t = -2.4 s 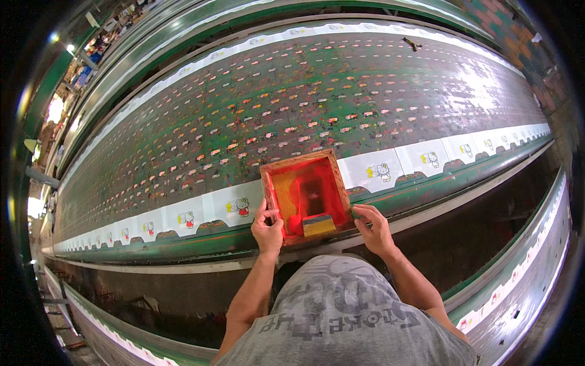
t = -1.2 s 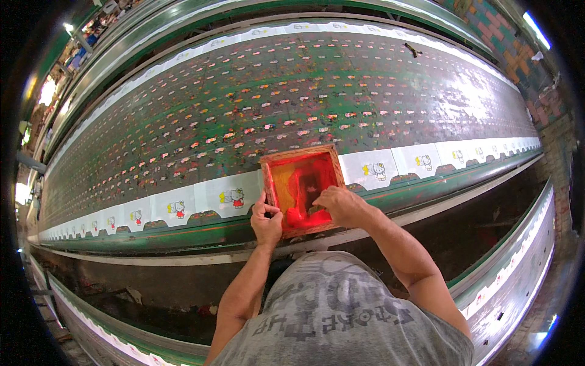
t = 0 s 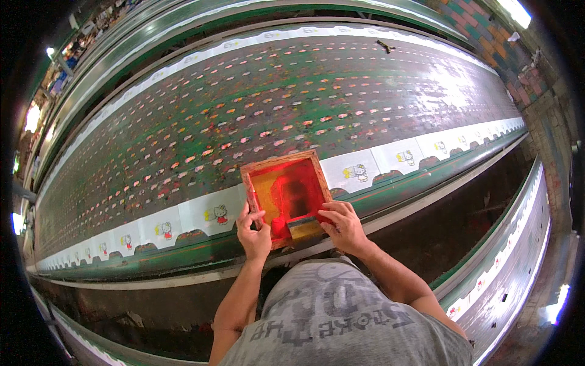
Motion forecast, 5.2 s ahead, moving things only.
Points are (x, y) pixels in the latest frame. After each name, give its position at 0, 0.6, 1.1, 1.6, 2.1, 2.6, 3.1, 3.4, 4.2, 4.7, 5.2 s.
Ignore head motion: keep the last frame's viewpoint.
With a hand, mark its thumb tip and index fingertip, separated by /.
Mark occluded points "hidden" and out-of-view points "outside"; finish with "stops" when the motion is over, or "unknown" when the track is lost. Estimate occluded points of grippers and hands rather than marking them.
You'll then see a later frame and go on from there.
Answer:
wooden screen printing frame with red ink: (289, 199) (349, 181) (346, 181) (345, 182) (350, 182) (350, 182) (350, 181) (374, 171) (393, 166) stops
small yellow and gray squeegee: (304, 227) (304, 227) (304, 227) (362, 206) (360, 175) (364, 189) (369, 206) (339, 212) (339, 212) (339, 212) (403, 188)
left hand: (263, 224)/(263, 215) (322, 205)/(323, 198) (324, 205)/(325, 201) (323, 207)/(323, 206) (328, 204)/(328, 205) (332, 206)/(331, 208) (328, 204)/(328, 205) (349, 195)/(351, 198) (377, 187)/(378, 186) stops
right hand: (323, 224)/(321, 211) (388, 203)/(387, 192) (389, 209)/(387, 197) (374, 212)/(362, 202) (366, 176)/(356, 172) (373, 196)/(359, 188) (377, 217)/(371, 201) (409, 191)/(408, 181) (443, 176)/(442, 168) (439, 191)/(438, 185) (423, 186)/(413, 181)

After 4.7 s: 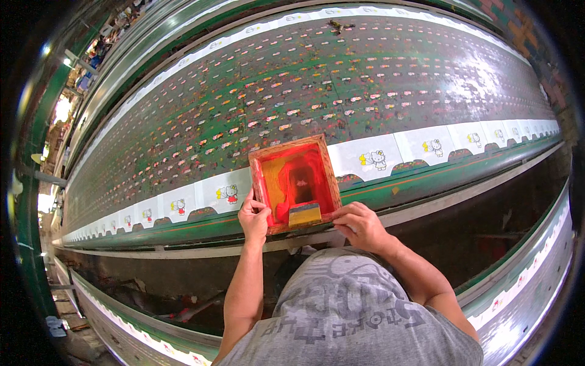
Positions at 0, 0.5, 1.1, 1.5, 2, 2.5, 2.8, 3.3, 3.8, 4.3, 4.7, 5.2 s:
wooden screen printing frame with red ink: (295, 185) (297, 185) (300, 186) (300, 185) (302, 183) (365, 169) (366, 170) (366, 169) (367, 169) (368, 166) stops
small yellow and gray squeegee: (304, 215) (316, 210) (311, 177) (317, 213) (378, 199) (378, 199) (378, 199) (379, 200) (381, 178) (375, 172) (381, 193) (384, 194)
left hand: (268, 208)/(263, 208) (271, 208)/(268, 209) (278, 206)/(274, 208) (277, 207)/(275, 209) (278, 205)/(276, 208) (337, 192)/(336, 193) (338, 193)/(336, 193) (340, 191)/(338, 193) (340, 190)/(338, 191) (344, 188)/(342, 189) (346, 187)/(344, 186) (347, 185)/(346, 172)
right hand: (338, 228)/(335, 220) (317, 216)/(303, 208) (313, 181)/(295, 173) (318, 221)/(299, 210) (347, 211)/(344, 207) (428, 194)/(426, 199) (439, 190)/(439, 190) (394, 208)/(384, 196) (394, 181)/(380, 175) (384, 176)/(372, 169) (391, 204)/(377, 193) (391, 206)/(388, 190)

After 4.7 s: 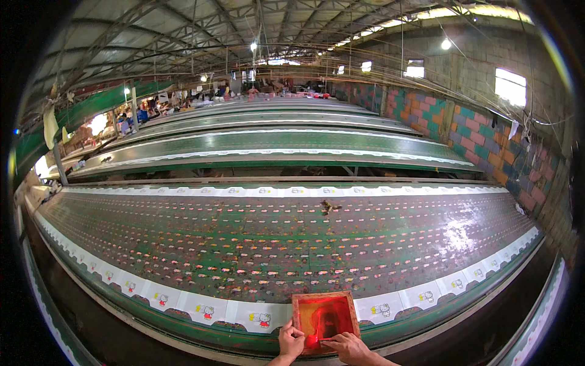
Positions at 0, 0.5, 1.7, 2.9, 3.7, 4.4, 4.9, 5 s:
wooden screen printing frame with red ink: (325, 321) (326, 322) (377, 314) (375, 316) (375, 317) (417, 303) (423, 301) (415, 304)
small yellow and gray squeegee: (329, 343) (331, 343) (388, 333) (379, 305) (378, 339) (411, 328) stops
left hand: (302, 336)/(300, 335) (303, 335)/(303, 324) (349, 331)/(351, 327) (353, 332)/(352, 332) (353, 333)/(354, 333) (396, 320)/(397, 321) stops
right hand: (336, 351)/(324, 342) (335, 352)/(333, 340) (412, 332)/(410, 323) (390, 305)/(381, 299) (390, 342)/(385, 334) (443, 314)/(442, 307) (448, 313)/(448, 305) (444, 319)/(443, 311)

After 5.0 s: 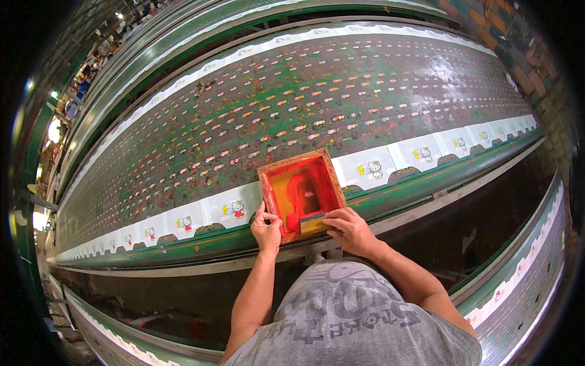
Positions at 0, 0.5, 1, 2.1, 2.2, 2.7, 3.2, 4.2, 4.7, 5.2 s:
wooden screen printing frame with red ink: (303, 196) (305, 196) (308, 196) (323, 190) (327, 187) (367, 178) (362, 179) (367, 179) (367, 178) (398, 165)
small yellow and gray squeegee: (314, 224) (321, 218) (316, 184) (339, 224) (339, 224) (339, 224) (347, 219) (358, 180) (362, 216) (376, 208)
left hand: (278, 219)/(275, 219) (282, 219)/(279, 220) (284, 219)/(281, 219) (296, 214)/(296, 217) (301, 212)/(301, 215) (341, 202)/(338, 203) (340, 203)/(337, 202) (345, 203)/(343, 204) (344, 201)/(344, 203) (375, 188)/(376, 190)
right hand: (330, 232)/(325, 221) (324, 226)/(310, 218) (320, 188)/(304, 181) (363, 219)/(363, 207) (367, 218)/(367, 205) (410, 206)/(408, 193) (396, 216)/(390, 204) (384, 174)/(369, 166) (391, 215)/(380, 203) (431, 188)/(430, 178)

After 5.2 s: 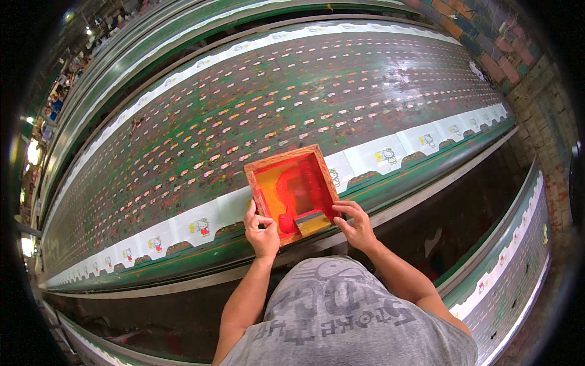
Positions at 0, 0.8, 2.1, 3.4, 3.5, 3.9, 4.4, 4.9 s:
wooden screen printing frame with red ink: (293, 196) (321, 187) (325, 187) (373, 168) (380, 166) (385, 163) (373, 168) (376, 168)
small yellow and gray squeegee: (312, 223) (312, 223) (323, 184) (373, 198) (373, 198) (373, 198) (378, 196) (380, 161)
left hand: (271, 220)/(269, 224) (300, 213)/(296, 214) (304, 213)/(302, 215) (347, 193)/(348, 187) (354, 190)/(354, 185) (357, 189)/(356, 185) (357, 190)/(356, 187) (358, 192)/(344, 174)
right hand: (335, 219)/(334, 206) (367, 211)/(363, 200) (341, 181)/(326, 175) (411, 189)/(409, 178) (418, 186)/(415, 175) (427, 179)/(424, 170) (407, 194)/(399, 185) (399, 158)/(386, 152)

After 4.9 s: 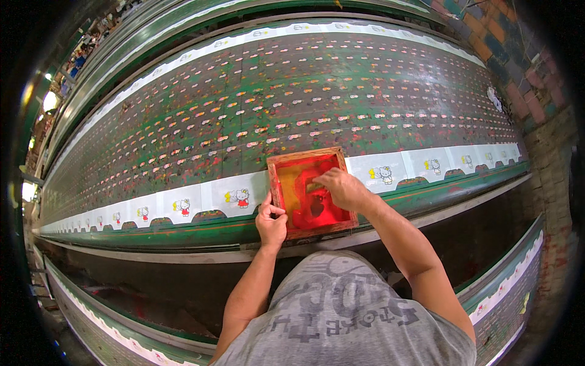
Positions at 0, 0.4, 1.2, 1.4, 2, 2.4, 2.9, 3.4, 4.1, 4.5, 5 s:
wooden screen printing frame with red ink: (312, 193) (311, 194) (317, 190) (339, 186) (379, 183) (369, 183) (372, 184) (374, 184) (380, 181) (410, 176) (429, 173)
small yellow and gray squeegee: (317, 187) (318, 196) (351, 216) (351, 216) (351, 216) (385, 211) (382, 207) (369, 185) (359, 216) (374, 211) (374, 211)
left hand: (283, 215)/(271, 193) (285, 216)/(283, 217) (289, 212)/(287, 214) (310, 209)/(309, 211) (349, 204)/(347, 204) (346, 204)/(344, 204) (348, 205)/(346, 204) (351, 204)/(350, 206) (350, 202)/(350, 204) (385, 194)/(386, 197) (403, 192)/(404, 192)
right hand: (331, 190)/(315, 180) (329, 202)/(312, 192) (355, 219)/(355, 206) (378, 214)/(378, 204) (417, 208)/(417, 198) (402, 219)/(395, 209) (402, 209)/(391, 203) (395, 187)/(383, 177) (403, 215)/(401, 201) (438, 201)/(437, 192) (458, 199)/(457, 189)

